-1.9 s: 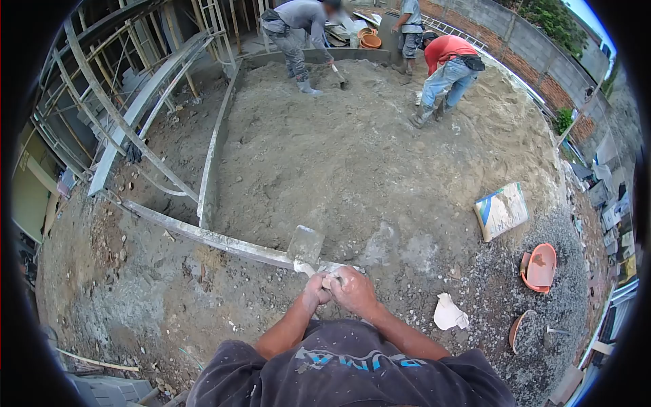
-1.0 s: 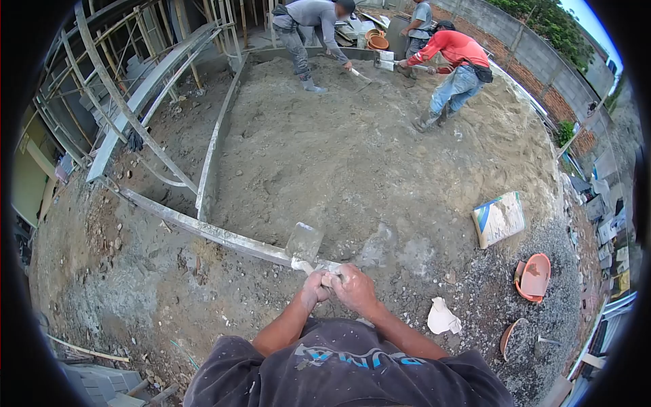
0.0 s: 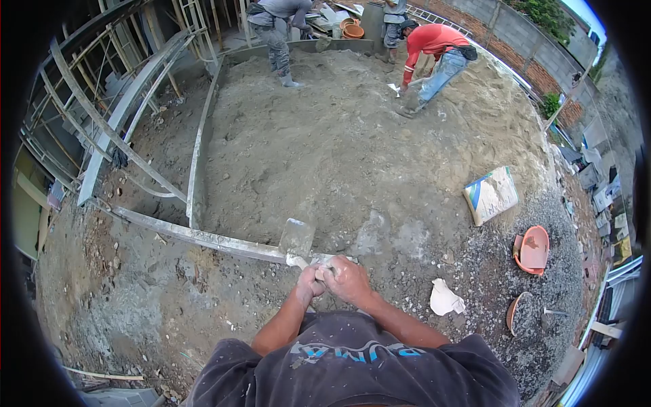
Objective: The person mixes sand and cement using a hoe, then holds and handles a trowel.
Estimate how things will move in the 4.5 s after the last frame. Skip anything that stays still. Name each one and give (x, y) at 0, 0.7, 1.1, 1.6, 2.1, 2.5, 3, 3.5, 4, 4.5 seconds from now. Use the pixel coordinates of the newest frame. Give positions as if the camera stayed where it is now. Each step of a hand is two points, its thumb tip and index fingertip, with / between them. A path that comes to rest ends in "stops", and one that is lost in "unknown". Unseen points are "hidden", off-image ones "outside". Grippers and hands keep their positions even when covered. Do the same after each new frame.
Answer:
hoe with wooden handle and metal blade: (297, 249) (295, 249) (293, 249) (293, 249) (292, 247) (288, 246) (286, 244) (278, 245) (276, 247) (304, 235)
left hand: (322, 263)/(331, 262) (323, 265)/(331, 264) (321, 266)/(330, 264) (321, 263)/(328, 261) (314, 248)/(319, 245) (314, 247)/(319, 245) (312, 246)/(317, 246) (307, 248)/(314, 249) (312, 254)/(317, 255) (318, 247)/(326, 245)
right hand: (327, 272)/(330, 268) (327, 274)/(330, 270) (325, 273)/(328, 269) (323, 270)/(327, 266) (315, 247)/(319, 244) (313, 244)/(317, 241) (311, 240)/(316, 239) (299, 245)/(305, 243) (307, 253)/(312, 252) (332, 245)/(336, 241)

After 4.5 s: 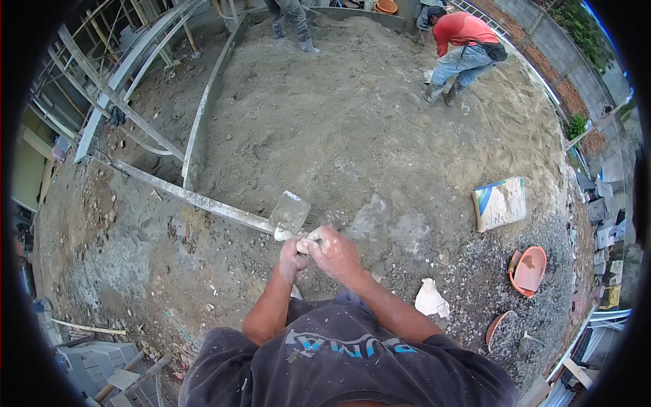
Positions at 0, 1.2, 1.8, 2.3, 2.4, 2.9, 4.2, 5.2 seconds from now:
hoe with wooden handle and metal blade: (288, 222) (324, 217) (327, 210) (327, 216) stops
left hand: (304, 233)/(313, 232) (337, 228)/(342, 230) (334, 227)/(340, 227) (337, 231)/(343, 231) stops
right hand: (312, 245)/(317, 240) (394, 228)/(391, 220) (393, 222)/(391, 214) (396, 233)/(393, 223) (397, 234)/(394, 225) (401, 238)/(398, 228) stops

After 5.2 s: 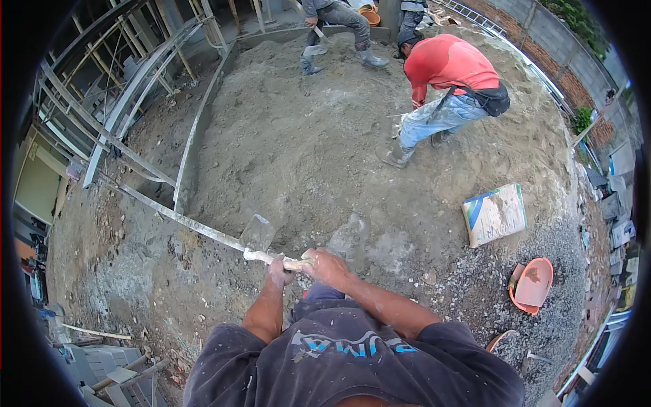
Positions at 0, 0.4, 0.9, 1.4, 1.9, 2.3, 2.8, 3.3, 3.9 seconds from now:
hoe with wooden handle and metal blade: (256, 244) (256, 245) (254, 245) (245, 241) (224, 241) (217, 241) (208, 246) (215, 261) (221, 304)
left hand: (281, 255)/(288, 257) (281, 255)/(286, 258) (279, 256)/(288, 258) (257, 251)/(264, 251) (238, 254)/(245, 250) (232, 253)/(237, 249) (225, 257)/(232, 254) (214, 277)/(219, 274) (211, 307)/(212, 304)
right hand: (306, 269)/(308, 259) (304, 268)/(307, 259) (301, 269)/(304, 260) (254, 265)/(259, 257) (215, 264)/(223, 258) (204, 263)/(211, 257) (197, 271)/(204, 264) (190, 303)/(191, 282) (330, 322)/(336, 323)

